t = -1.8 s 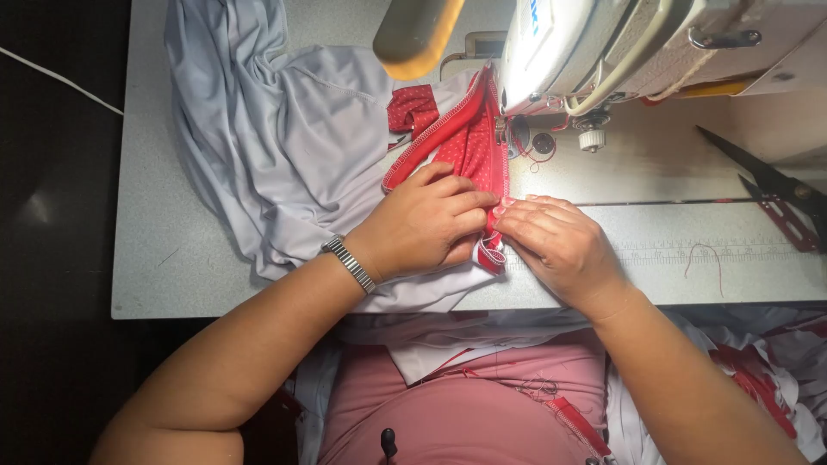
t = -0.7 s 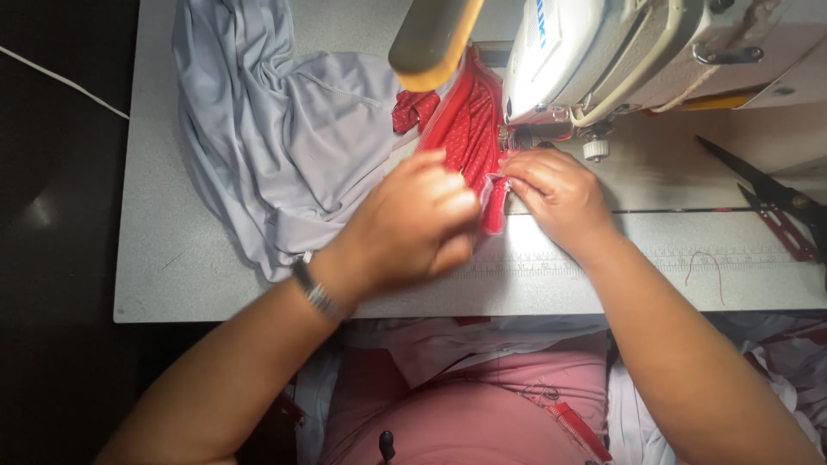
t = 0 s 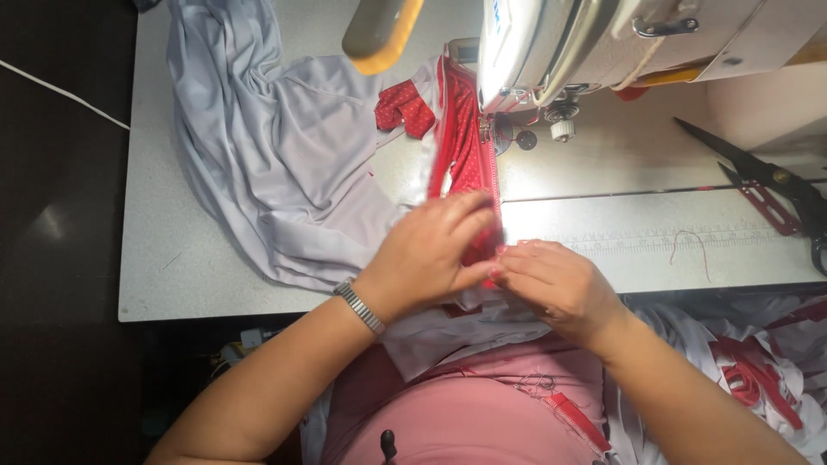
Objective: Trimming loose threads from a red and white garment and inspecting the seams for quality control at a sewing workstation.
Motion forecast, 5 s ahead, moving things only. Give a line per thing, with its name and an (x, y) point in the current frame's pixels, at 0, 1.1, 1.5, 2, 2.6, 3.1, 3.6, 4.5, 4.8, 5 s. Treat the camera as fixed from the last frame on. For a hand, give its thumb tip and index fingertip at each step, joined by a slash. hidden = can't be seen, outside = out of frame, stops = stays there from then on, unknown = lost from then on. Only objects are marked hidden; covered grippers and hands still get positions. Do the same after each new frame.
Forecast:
white garment with red dotted collar: (323, 168) (321, 172) (320, 170) (315, 160) (312, 146) (314, 141) (311, 140) (316, 149) stops
left hand: (503, 267)/(496, 212) (486, 227)/(484, 201) (480, 223)/(480, 197) (479, 197)/(482, 169) (479, 184)/(480, 152) (477, 204)/(482, 185) (476, 203)/(481, 183) (489, 217)/(477, 223) (480, 234)/(476, 218) (479, 236)/(478, 215)
right hand: (497, 279)/(495, 277) (493, 278)/(484, 268) (489, 277)/(483, 267) (484, 245)/(481, 237) (485, 219)/(482, 212) (482, 218)/(482, 210) (481, 205)/(482, 198) (487, 218)/(488, 213) stops

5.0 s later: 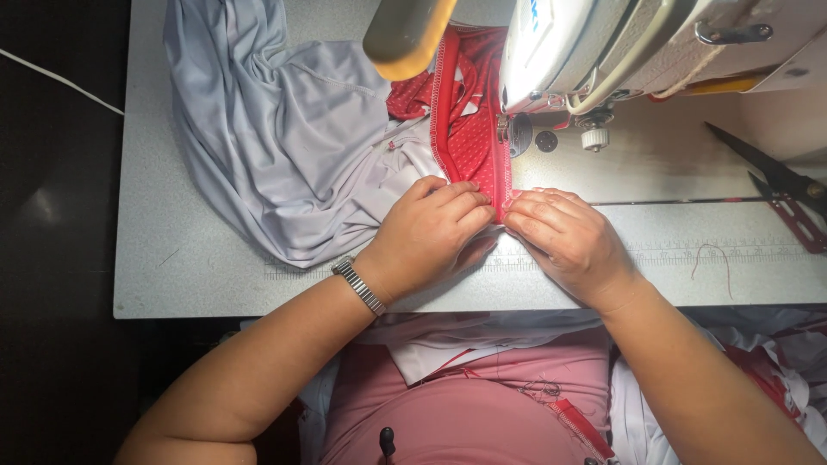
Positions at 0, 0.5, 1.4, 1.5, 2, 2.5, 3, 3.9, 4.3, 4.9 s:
white garment with red dotted collar: (326, 142) (326, 143) (319, 129) (320, 129) (319, 131) (319, 131) (318, 132) (322, 130) (282, 101) (329, 206)
left hand: (490, 238)/(491, 216) (495, 238)/(500, 207) (495, 189)/(493, 161) (490, 177)/(490, 155) (492, 179)/(487, 180) (498, 184)/(492, 185) (498, 170)/(490, 173) (491, 166)/(489, 167) (422, 51)/outside (483, 457)/(455, 422)
right hand: (505, 224)/(503, 216) (503, 227)/(504, 220) (505, 179)/(500, 171) (501, 175)/(497, 167) (541, 157)/(530, 140) (533, 158)/(524, 144) (529, 159)/(522, 145) (529, 161)/(518, 148) (556, 165)/(546, 141) (562, 218)/(551, 202)

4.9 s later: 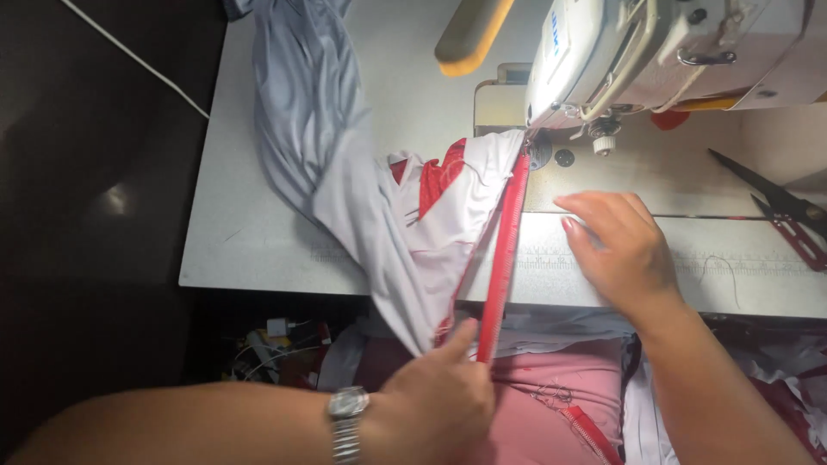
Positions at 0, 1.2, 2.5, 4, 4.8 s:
white garment with red dotted collar: (368, 200) (371, 177) (396, 183) (387, 190) (390, 191)
left hand: (491, 431)/(466, 401) (354, 177)/(358, 166) (384, 311)/(359, 307) (494, 320)/(467, 324) (495, 287)/(489, 273)
right hand: (570, 221)/(560, 205) (466, 241)/(473, 229) (510, 191)/(506, 178) (528, 281)/(524, 272) (523, 272)/(520, 266)

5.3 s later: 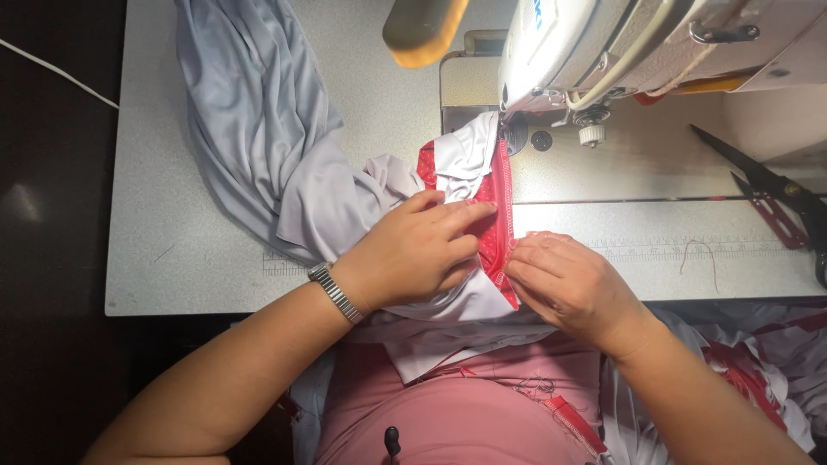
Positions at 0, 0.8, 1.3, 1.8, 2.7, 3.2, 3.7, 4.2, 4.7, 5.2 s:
white garment with red dotted collar: (342, 191) (340, 190) (336, 183) (335, 171) (334, 154) (351, 174) (354, 168) (354, 166) (349, 155) (356, 156)
left hand: (474, 263)/(467, 250) (481, 270)/(474, 257) (478, 259)/(473, 246) (472, 235)/(468, 223) (454, 234)/(441, 248) (515, 329)/(497, 342) (524, 279)/(512, 232) (508, 243)/(515, 210) (504, 210)/(511, 177) (468, 261)/(454, 255)
right hand: (502, 276)/(500, 264) (503, 277)/(505, 262) (500, 262)/(499, 248) (494, 239)/(497, 229) (501, 175)/(501, 175) (530, 301)/(511, 287) (518, 293)/(517, 293) (516, 275)/(511, 267) (511, 235)/(509, 227) (512, 226)/(510, 221)

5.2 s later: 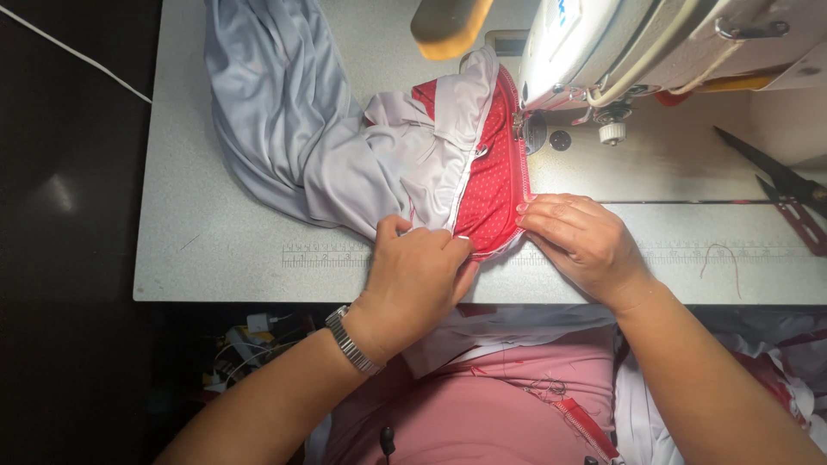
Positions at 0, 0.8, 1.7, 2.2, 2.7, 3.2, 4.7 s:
white garment with red dotted collar: (368, 155) (374, 167) (366, 169) (364, 162) (362, 154) (354, 146) (356, 150)
left hand: (475, 261)/(461, 254) (522, 316)/(515, 306) (514, 321)/(515, 261) (514, 305)/(514, 244) (514, 266)/(513, 207) (515, 219)/(512, 172) (510, 240)/(507, 207)
right hand: (520, 228)/(518, 223) (530, 303)/(517, 294) (524, 298)/(514, 290) (517, 277)/(512, 267) (515, 238)/(514, 228) (514, 195)/(514, 188) (518, 215)/(517, 207)

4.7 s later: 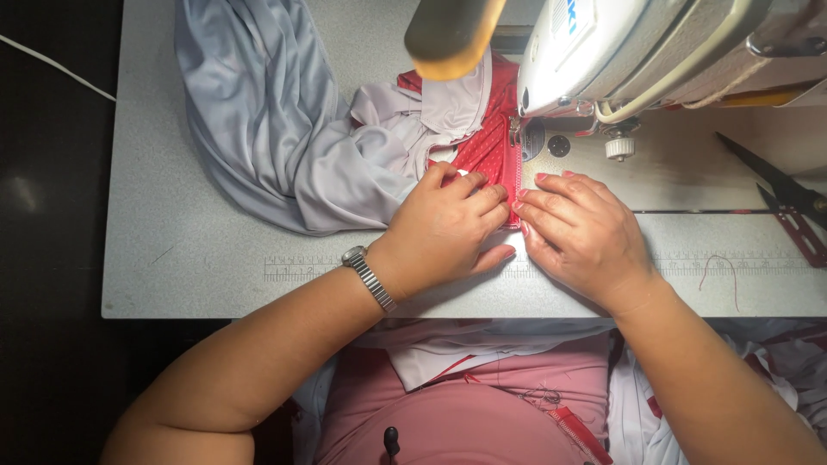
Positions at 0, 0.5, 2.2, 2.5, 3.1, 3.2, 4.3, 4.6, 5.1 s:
white garment with red dotted collar: (346, 149) (341, 146) (328, 133) (331, 134) (204, 93) (214, 94) (206, 116) (198, 105) (217, 144)
red thread snips: (795, 226) (795, 226) (795, 226) (795, 226) (795, 226) (795, 226) (795, 226) (766, 213) (460, 271)
white garment with red and grey trim: (455, 346) (455, 346) (455, 346) (455, 346) (455, 346) (455, 346) (493, 439) (412, 406) (412, 406)
left hand: (509, 244)/(506, 209) (510, 209)/(506, 167) (507, 180)/(497, 145) (509, 181)/(492, 150) (353, 155)/(347, 99) (364, 221)/(357, 160) (343, 436)/(341, 369) (345, 212)/(333, 169) (358, 229)/(351, 223)
right hand: (519, 220)/(517, 210) (523, 178)/(520, 170) unknown

